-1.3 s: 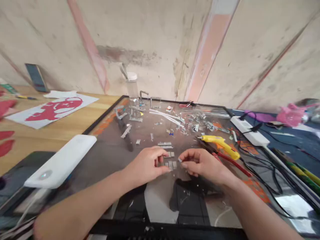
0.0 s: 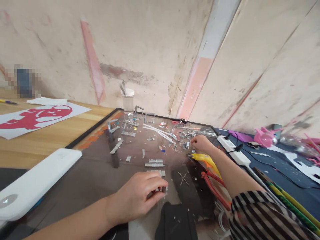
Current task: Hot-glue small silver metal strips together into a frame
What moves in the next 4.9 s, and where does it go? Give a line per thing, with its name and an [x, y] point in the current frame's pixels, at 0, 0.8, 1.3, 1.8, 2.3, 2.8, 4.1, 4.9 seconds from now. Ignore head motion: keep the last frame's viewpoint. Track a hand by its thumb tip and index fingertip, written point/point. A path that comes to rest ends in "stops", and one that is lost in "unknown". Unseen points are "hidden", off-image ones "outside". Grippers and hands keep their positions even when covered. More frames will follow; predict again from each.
small silver metal strip: hidden hidden hidden hidden hidden [177, 177] [168, 187] [167, 188]
left hand: [162, 193]/[167, 189] [160, 192]/[165, 190] [161, 187]/[165, 186] [171, 173]/[173, 173] [180, 157]/[178, 156] [155, 172]/[155, 171] [153, 192]/[153, 190] [153, 192]/[152, 190]
right hand: [190, 144]/[190, 141] [176, 130]/[176, 128] [194, 131]/[191, 130] unknown

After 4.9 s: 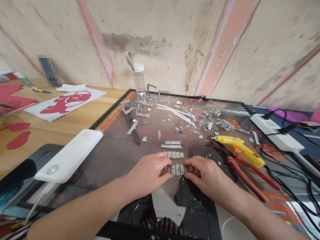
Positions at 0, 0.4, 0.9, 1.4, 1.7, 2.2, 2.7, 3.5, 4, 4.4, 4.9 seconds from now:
yellow hot glue gun: [238, 145] [238, 145] [238, 145] [238, 145] [238, 145] [238, 145] [238, 145] [238, 145] [238, 145] [240, 140] [244, 132]
small silver metal strip: [169, 169] [169, 169] [169, 169] [169, 169] [169, 169] [169, 169] [175, 169] [187, 170] [186, 151] [179, 148] [178, 147]
left hand: [170, 172]/[170, 170] [170, 172]/[171, 170] [171, 172]/[171, 170] [170, 172]/[171, 170] [171, 176]/[173, 168] [170, 176]/[170, 168] [178, 180]/[179, 169] [185, 179]/[192, 164] [188, 160]/[185, 151] [180, 158]/[177, 147] [181, 157]/[177, 146]
right hand: [190, 173]/[185, 171] [191, 174]/[183, 169] [191, 174]/[182, 168] [192, 174]/[188, 172] [195, 170]/[190, 171] [193, 174]/[188, 169] [187, 173]/[184, 170] [192, 173]/[190, 168] [242, 141]/[237, 136] unknown

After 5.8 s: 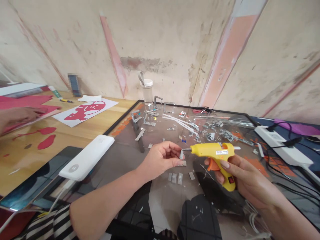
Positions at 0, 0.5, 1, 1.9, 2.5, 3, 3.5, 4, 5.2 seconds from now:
right hand: [221, 160]/[212, 162] [217, 162]/[213, 167] [217, 160]/[211, 166] [215, 163]/[210, 166] [215, 161]/[210, 167] [217, 160]/[212, 161] [216, 160]/[211, 162] [216, 163]/[210, 168] [218, 159]/[211, 161]

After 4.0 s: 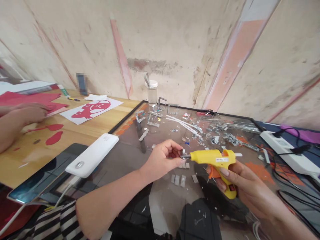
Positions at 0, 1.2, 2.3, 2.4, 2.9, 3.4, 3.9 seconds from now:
right hand: [220, 167]/[214, 171] [223, 162]/[216, 164] [219, 166]/[212, 170] [219, 166]/[212, 169] [222, 165]/[215, 167] stops

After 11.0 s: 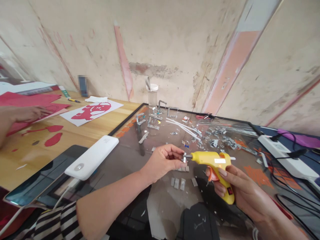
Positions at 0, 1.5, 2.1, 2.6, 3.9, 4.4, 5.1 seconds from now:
yellow hot glue gun: [216, 163] [216, 162] [227, 158] [228, 158] [230, 160] [228, 160] [227, 161]
small silver metal strip: [185, 158] [185, 158] [167, 149] [160, 157] hidden hidden hidden
left hand: [187, 166]/[183, 155] [186, 166]/[182, 155] [168, 155]/[166, 149] [156, 161]/[161, 156] [168, 186]/[171, 179] [175, 191]/[177, 183] [174, 186]/[173, 182]
right hand: [219, 169]/[216, 173] [218, 168]/[214, 171] [230, 165]/[225, 168] [230, 163]/[226, 165] [233, 166]/[227, 168] [230, 166]/[225, 169] [229, 166]/[224, 170]

